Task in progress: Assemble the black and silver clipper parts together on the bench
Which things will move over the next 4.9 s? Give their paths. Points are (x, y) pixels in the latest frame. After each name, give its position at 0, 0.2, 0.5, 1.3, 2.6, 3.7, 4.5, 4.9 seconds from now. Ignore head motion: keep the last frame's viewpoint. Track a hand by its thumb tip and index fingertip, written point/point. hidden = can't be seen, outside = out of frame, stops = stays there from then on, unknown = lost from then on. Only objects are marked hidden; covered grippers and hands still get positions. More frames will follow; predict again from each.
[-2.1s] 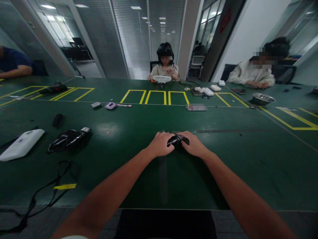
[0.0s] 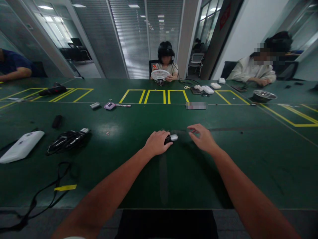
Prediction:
small dark clipper part: (241, 133) (241, 133) (241, 132) (241, 132) (176, 133) (175, 133) hidden hidden
left hand: (172, 143)/(170, 136) (171, 143)/(168, 135) (171, 143)/(168, 136) (171, 142)/(168, 136) (169, 139)/(167, 132) (169, 140)/(167, 133) (168, 140)/(168, 133) (168, 139)/(172, 129)
right hand: (192, 133)/(189, 128) (224, 127)/(223, 121) (240, 133)/(244, 131) (241, 132)/(241, 132) (177, 134)/(175, 132) (176, 135)/(174, 132) (174, 137)/(170, 131) (173, 137)/(171, 131)

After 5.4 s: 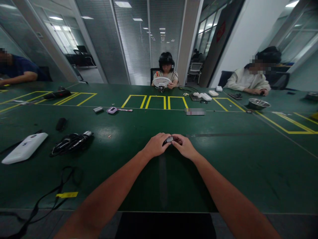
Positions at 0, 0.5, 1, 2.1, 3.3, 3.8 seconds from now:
black and silver corded clipper: (167, 141) (122, 135) hidden hidden (94, 136) (94, 136)
left hand: (170, 143)/(172, 136) (126, 135)/(126, 131) (103, 136)/(101, 132) (104, 131)/(98, 131) (170, 138)/(174, 136) (169, 141)/(172, 139)
right hand: (172, 142)/(170, 136) (173, 143)/(170, 138) (173, 145)/(170, 140) (173, 145)/(170, 142) (181, 139)/(177, 139) (180, 140)/(176, 140)

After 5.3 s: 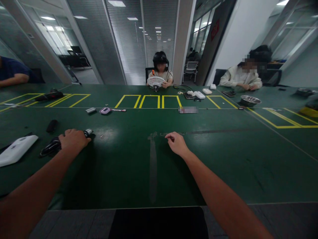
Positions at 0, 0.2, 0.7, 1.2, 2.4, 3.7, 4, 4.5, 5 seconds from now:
black and silver corded clipper: (84, 135) (90, 131) (137, 125) (155, 135) (155, 137) (178, 136) (173, 135) (165, 139) (164, 140)
left hand: (90, 138)/(81, 136) (95, 135)/(87, 134) (141, 128)/(138, 125) (163, 140)/(159, 131) (162, 144)/(159, 130) (97, 131)/(92, 134) (119, 126)/(120, 125) (154, 137)/(156, 135) (156, 138)/(159, 136)
right hand: (169, 139)/(165, 138) (169, 139)/(165, 138) (169, 139)/(165, 138) (165, 133)/(162, 126) (161, 135)/(160, 133) (176, 137)/(176, 132) (171, 137)/(172, 132) (165, 142)/(164, 136) (165, 143)/(163, 136)

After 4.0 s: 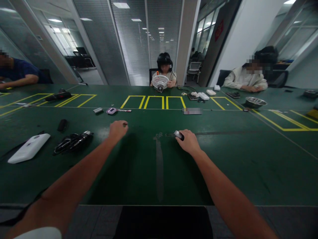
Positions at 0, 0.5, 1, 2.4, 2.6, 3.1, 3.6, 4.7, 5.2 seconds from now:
black and silver corded clipper: (180, 136) (173, 140) (173, 141) (171, 141) (171, 141) (169, 142) (186, 137) (255, 145) (255, 146)
left hand: (127, 126)/(127, 125) (161, 138)/(163, 136) (163, 139)/(165, 137) (165, 140)/(169, 138) (166, 141)/(169, 139) (164, 141)/(164, 141) (161, 138)/(163, 135) stops
right hand: (177, 138)/(178, 133) (171, 142)/(170, 136) (171, 143)/(170, 137) (169, 144)/(167, 137) (169, 144)/(167, 137) (168, 144)/(166, 139) (184, 137)/(183, 132) (242, 138)/(244, 137) (241, 138)/(244, 139)

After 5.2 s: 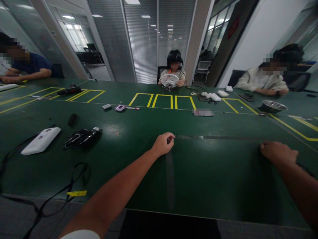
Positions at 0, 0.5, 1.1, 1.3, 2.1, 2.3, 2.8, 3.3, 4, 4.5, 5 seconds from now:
black and silver corded clipper: (87, 136) (87, 136) (87, 136) (87, 136) (93, 134) (93, 134) (94, 133) (108, 134) (118, 126) (169, 129) (171, 133)
left hand: (173, 140)/(175, 139) (173, 141)/(175, 139) (173, 141)/(175, 139) (171, 138)/(173, 136) (100, 135)/(90, 133) (98, 136)/(87, 133) (99, 136)/(95, 133) (112, 135)/(108, 129) (124, 127)/(119, 121) (172, 131)/(169, 125) (174, 135)/(171, 128)
right hand: (261, 145)/(263, 148) (220, 129)/(215, 127) (187, 139)/(185, 144) (188, 141)/(186, 146) (189, 141)/(187, 146) (190, 141)/(187, 146) (190, 140)/(187, 145) (190, 140)/(187, 145) (190, 141)/(188, 146) (190, 140)/(187, 145) (186, 141)/(182, 141)

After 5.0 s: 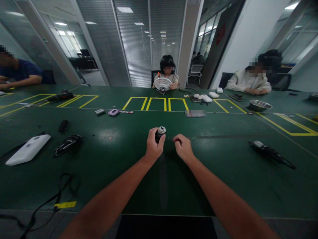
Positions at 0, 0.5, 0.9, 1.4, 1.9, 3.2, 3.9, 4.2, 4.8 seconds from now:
black and silver corded clipper: (160, 134) (167, 137) (172, 137) (173, 140) (171, 143) (177, 137) (176, 139) stops
left hand: (164, 136)/(161, 130) (170, 140)/(170, 133) (174, 145)/(174, 132) (112, 132)/(104, 131) unknown
right hand: (177, 141)/(173, 142) (170, 138)/(168, 130) (171, 138)/(172, 130) (167, 141)/(167, 135) (164, 147)/(163, 138) (174, 139)/(174, 131) (174, 141)/(173, 135) stops

